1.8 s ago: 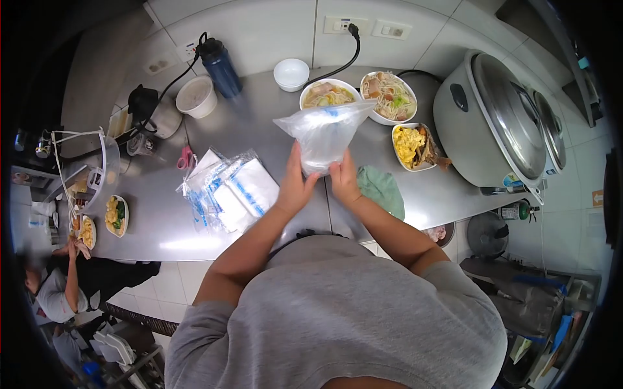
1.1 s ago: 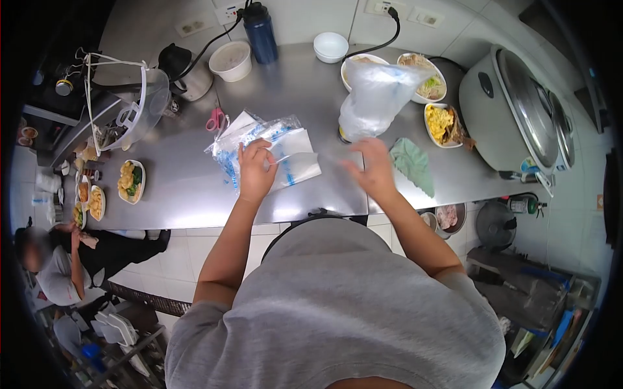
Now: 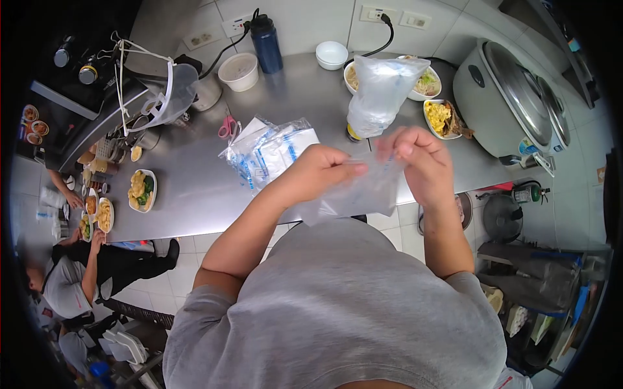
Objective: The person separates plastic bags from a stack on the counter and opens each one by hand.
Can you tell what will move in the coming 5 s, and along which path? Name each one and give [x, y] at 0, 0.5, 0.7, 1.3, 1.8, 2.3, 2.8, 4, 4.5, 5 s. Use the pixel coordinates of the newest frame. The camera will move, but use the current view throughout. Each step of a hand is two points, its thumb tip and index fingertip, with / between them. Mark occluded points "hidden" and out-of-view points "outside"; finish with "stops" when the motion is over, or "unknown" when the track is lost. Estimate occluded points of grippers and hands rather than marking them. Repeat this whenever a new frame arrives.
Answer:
flat stack of folded plastic bags: [297, 146] [297, 146] [297, 146] [297, 146] [297, 146] [297, 146] hidden [310, 147] [387, 108] [387, 108]
clear plastic bag: [355, 190] [418, 124] [372, 100] [376, 89] hidden hidden hidden hidden hidden hidden
clear plastic bag: hidden hidden hidden [381, 166] [453, 164] [460, 155] [369, 94] hidden hidden hidden
clear plastic bag: hidden hidden hidden hidden hidden hidden hidden hidden [358, 150] [399, 147]
left hand: [357, 165]/[349, 174] [390, 78]/[396, 82] [363, 84]/[366, 83] [383, 111]/[361, 104] [458, 144]/[455, 131] [432, 111]/[442, 123] [340, 94]/[346, 95] [286, 157]/[281, 147] [355, 149]/[350, 135] [387, 134]/[380, 133]
right hand: [395, 150]/[390, 151] [443, 71]/[434, 67] [394, 85]/[387, 82] [390, 115]/[391, 88] [462, 145]/[458, 138] [477, 143]/[471, 149] [393, 92]/[387, 92] [389, 154]/[393, 137] [378, 139]/[375, 132] [424, 116]/[422, 117]

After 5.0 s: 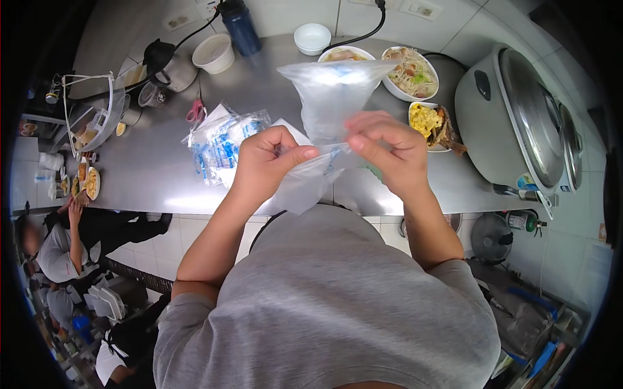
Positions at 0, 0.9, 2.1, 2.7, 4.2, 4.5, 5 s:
clear plastic bag: [311, 175] [343, 182] [336, 96] hidden hidden hidden hidden
clear plastic bag: hidden hidden hidden [305, 171] [338, 98] [338, 100] [346, 94]
left hand: [306, 154]/[296, 154] [324, 137]/[322, 150] [320, 122]/[308, 102] [306, 148]/[300, 120] [316, 102]/[317, 96] [328, 130]/[322, 97] [335, 125]/[322, 93]
right hand: [353, 139]/[353, 139] [381, 124]/[377, 135] [337, 127]/[346, 105] [328, 153]/[332, 149] [346, 92]/[342, 94] [350, 98]/[345, 102] [347, 109]/[358, 88]

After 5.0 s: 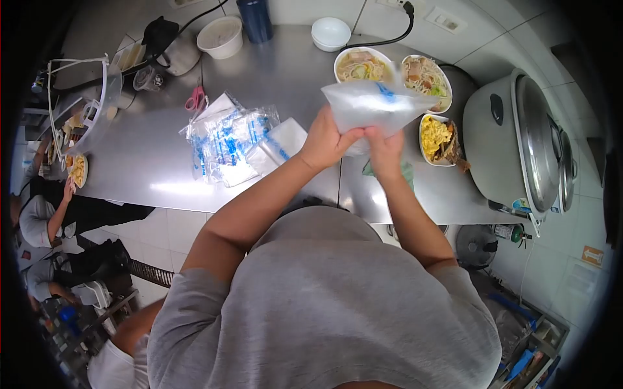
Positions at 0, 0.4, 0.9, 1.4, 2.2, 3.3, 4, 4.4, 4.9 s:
bundle of nested opened plastic bags: [372, 112] [364, 115] [364, 115] [364, 115] [364, 115] [364, 115] [356, 109] stops
clear plastic bag: hidden hidden [292, 186] [331, 222] [358, 208] [351, 103] [354, 104] hidden hidden
clear plastic bag: hidden hidden hidden hidden hidden hidden hidden [343, 193] [410, 224]
left hand: [359, 138]/[347, 101] [258, 155]/[253, 134] [284, 182]/[284, 175] [337, 215]/[331, 196] [346, 178]/[347, 180] [321, 118]/[321, 105] [366, 147]/[354, 111] [335, 187]/[335, 172] [407, 202]/[435, 188]
right hand: [377, 126]/[386, 102] [363, 171]/[377, 154] [322, 192]/[323, 173] [365, 198]/[366, 192] [409, 193]/[398, 188] [390, 113]/[387, 96] [372, 126]/[381, 93] [355, 202]/[364, 176] [416, 213]/[429, 191]

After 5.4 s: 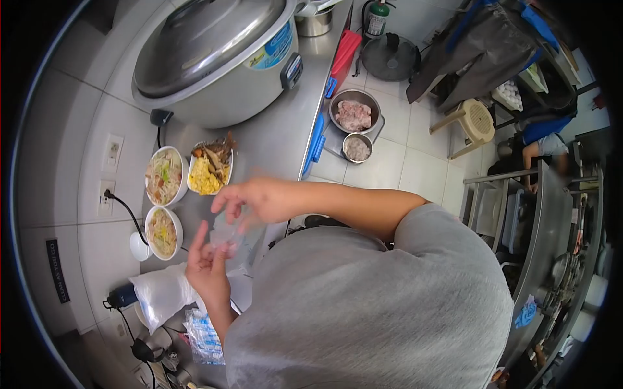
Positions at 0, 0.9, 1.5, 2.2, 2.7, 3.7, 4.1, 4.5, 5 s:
bundle of nested opened plastic bags: [164, 294] [164, 294] [164, 294] [156, 298] [172, 275] [168, 244] [130, 291] [133, 280] [137, 268]
flat stack of folded plastic bags: [209, 315] [209, 315] [209, 315] [209, 315] [209, 315] [209, 315] [209, 315] [209, 315] [223, 322]
clear plastic bag: [234, 243] [267, 241] [181, 311] [150, 306] hidden hidden hidden hidden hidden
left hand: [223, 248]/[204, 226] [243, 223]/[240, 220] [167, 331]/[173, 325] [163, 307]/[145, 302] [182, 298]/[160, 292] [183, 288]/[163, 298] [141, 321]/[130, 325] [188, 319]/[177, 327] [236, 327]/[213, 320]
right hand: [236, 224]/[228, 214] [251, 210]/[251, 210] [143, 282]/[145, 286] [146, 305]/[139, 285] [190, 280]/[186, 268] [213, 277]/[202, 272] [216, 284]/[200, 273] [223, 280]/[208, 270] [225, 315]/[217, 315]

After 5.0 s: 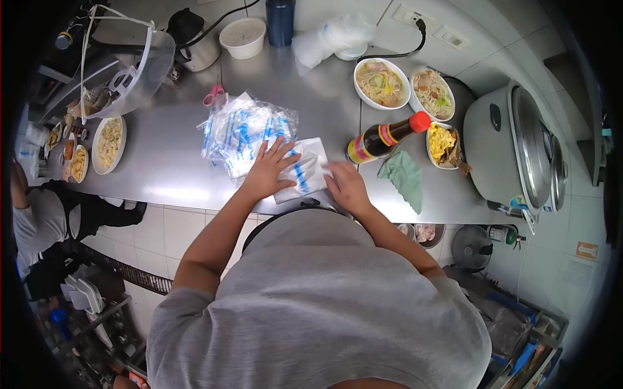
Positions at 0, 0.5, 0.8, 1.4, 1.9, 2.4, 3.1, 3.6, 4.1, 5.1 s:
flat stack of folded plastic bags: [302, 169] [304, 161] [305, 156] stops
clear plastic bag: hidden [293, 164] [294, 183] [410, 195] [367, 139] [426, 134] [466, 157] [466, 157] [466, 157] hidden
clear plastic bag: hidden hidden hidden hidden hidden hidden [453, 208] [494, 223] [490, 218] [381, 134]
left hand: [294, 184]/[298, 152] [286, 146]/[286, 138] [286, 160]/[287, 156] [386, 163]/[381, 164] [351, 141]/[350, 137] [336, 126]/[333, 121] [373, 173]/[370, 146] [396, 184]/[406, 144] [400, 181]/[411, 148] [339, 143]/[342, 145]
right hand: [328, 178]/[328, 168] [315, 150]/[318, 145] [326, 178]/[328, 175] [447, 184]/[442, 183] [386, 145]/[381, 147] [427, 141]/[437, 127] [448, 147]/[459, 135] [431, 187]/[438, 166] [423, 186]/[422, 177] [387, 139]/[382, 140]

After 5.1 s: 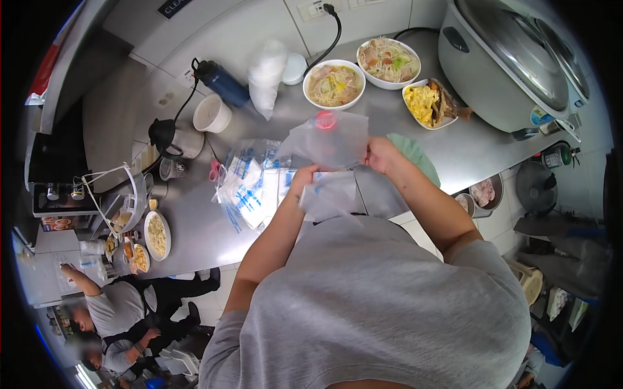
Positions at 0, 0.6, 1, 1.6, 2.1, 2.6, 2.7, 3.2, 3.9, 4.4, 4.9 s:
clear plastic bag: hidden [280, 177] [277, 188] [295, 192] [304, 204] [333, 139] [329, 135] [320, 130] [320, 130] hidden hidden
clear plastic bag: hidden hidden hidden hidden hidden hidden [338, 193] [293, 184] [306, 199] [332, 176] [339, 143]
green cloth: [413, 158] [390, 147] [408, 155] [408, 155] [408, 155] [408, 155] [408, 155] [396, 155] [409, 151] stops
left hand: [319, 162]/[324, 162] [245, 157]/[261, 157] [285, 184]/[275, 163] [304, 189]/[296, 175] [280, 159]/[287, 170] [317, 156]/[324, 155] [313, 160]/[318, 161] [253, 156]/[270, 168] [295, 193]/[285, 168] [268, 141]/[278, 150] [320, 159]/[327, 156]
right hand: [357, 135]/[354, 139] [386, 153]/[395, 145] [325, 200]/[325, 180] [340, 167]/[338, 164] [354, 162]/[347, 175] [353, 136]/[351, 138] [355, 137]/[353, 140] [387, 152]/[388, 143] [331, 186]/[334, 181] [364, 105]/[354, 116] [357, 138]/[350, 139]

